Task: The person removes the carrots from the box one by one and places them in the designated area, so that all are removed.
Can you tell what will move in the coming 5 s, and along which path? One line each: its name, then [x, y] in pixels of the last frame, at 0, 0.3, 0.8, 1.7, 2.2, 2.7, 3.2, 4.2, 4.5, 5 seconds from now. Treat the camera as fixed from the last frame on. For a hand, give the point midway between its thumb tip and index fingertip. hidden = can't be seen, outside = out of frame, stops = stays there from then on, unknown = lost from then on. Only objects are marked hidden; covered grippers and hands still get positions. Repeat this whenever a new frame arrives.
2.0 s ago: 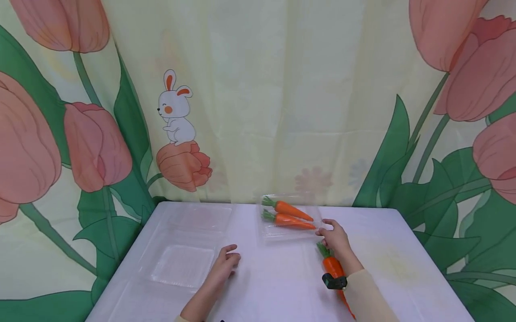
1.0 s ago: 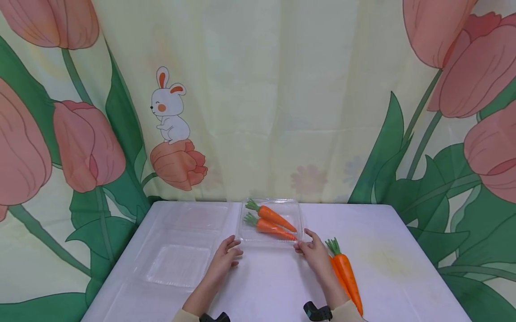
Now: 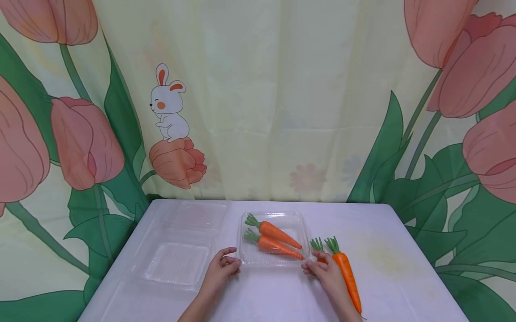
clear plastic clamshell box: [273, 241] [273, 244] [273, 245] [273, 245] [274, 244] [273, 248] [275, 253] [276, 257] stops
orange toy carrot: [275, 233] [275, 236] [275, 236] [275, 236] [276, 235] [275, 238] [277, 244] stops
orange toy carrot: [274, 246] [274, 249] [274, 249] [274, 249] [275, 248] [274, 251] [275, 258] [276, 260] stops
left hand: [240, 257] [241, 263] [241, 264] [241, 266] [241, 266] [233, 253] [239, 247] stops
right hand: [314, 258] [317, 262] [315, 263] [315, 264] [315, 263] [315, 267] [317, 273] [321, 254] [323, 240] [326, 218]

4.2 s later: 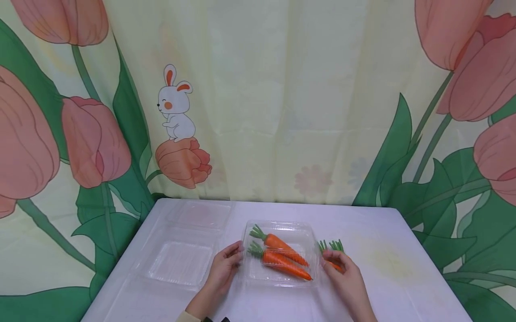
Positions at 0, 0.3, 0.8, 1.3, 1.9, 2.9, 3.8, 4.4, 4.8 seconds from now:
right hand: [326, 257] [328, 243] [331, 222] [328, 214] [325, 214] [312, 223] [291, 239] [278, 253] [279, 253]

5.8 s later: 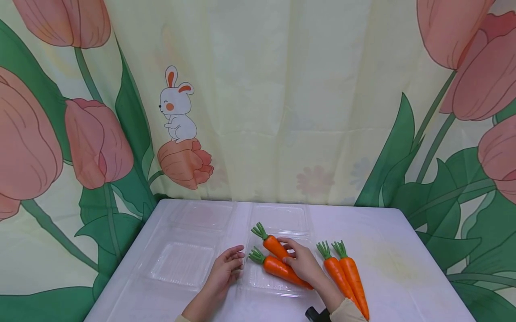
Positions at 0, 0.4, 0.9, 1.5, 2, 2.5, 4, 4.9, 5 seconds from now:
orange toy carrot: [280, 250] [281, 246] [288, 240] [302, 243] [321, 248] [335, 252] [366, 269] [366, 275] [366, 274]
right hand: [282, 252] [285, 246] [292, 240] [308, 242] [326, 247] [341, 252] [374, 272] [373, 277] [373, 277]

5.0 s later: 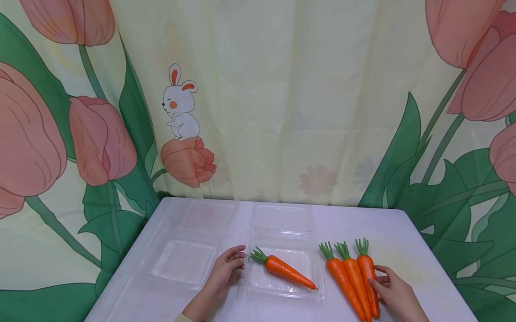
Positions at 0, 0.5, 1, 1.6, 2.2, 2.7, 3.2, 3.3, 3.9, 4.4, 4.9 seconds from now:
right hand: [376, 278] [379, 277] [379, 279] [380, 275] [378, 267] [362, 258] [332, 256] [326, 256] [301, 262] [291, 272] [285, 274]

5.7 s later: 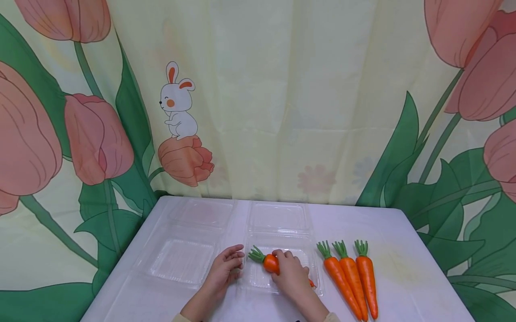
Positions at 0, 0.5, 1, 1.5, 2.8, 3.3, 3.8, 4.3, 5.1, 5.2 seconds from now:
orange toy carrot: [281, 267] [281, 267] [281, 265] [282, 257] [302, 243] [309, 243] [319, 246] [336, 251] [360, 259] [362, 259]
right hand: [276, 268] [276, 266] [275, 265] [277, 258] [299, 240] [309, 238] [318, 237] [335, 241] [362, 249] [365, 249]

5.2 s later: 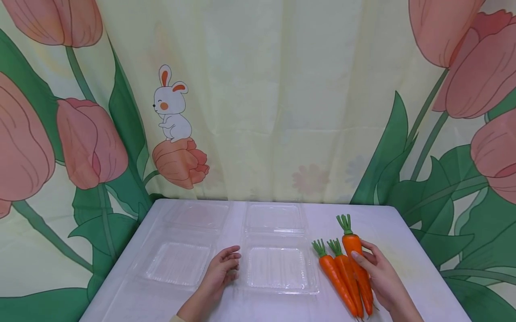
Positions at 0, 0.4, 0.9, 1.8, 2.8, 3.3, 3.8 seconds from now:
orange toy carrot: [356, 256] [362, 256] [368, 259] hidden [376, 269] stops
right hand: [359, 246] [365, 247] [373, 251] unknown

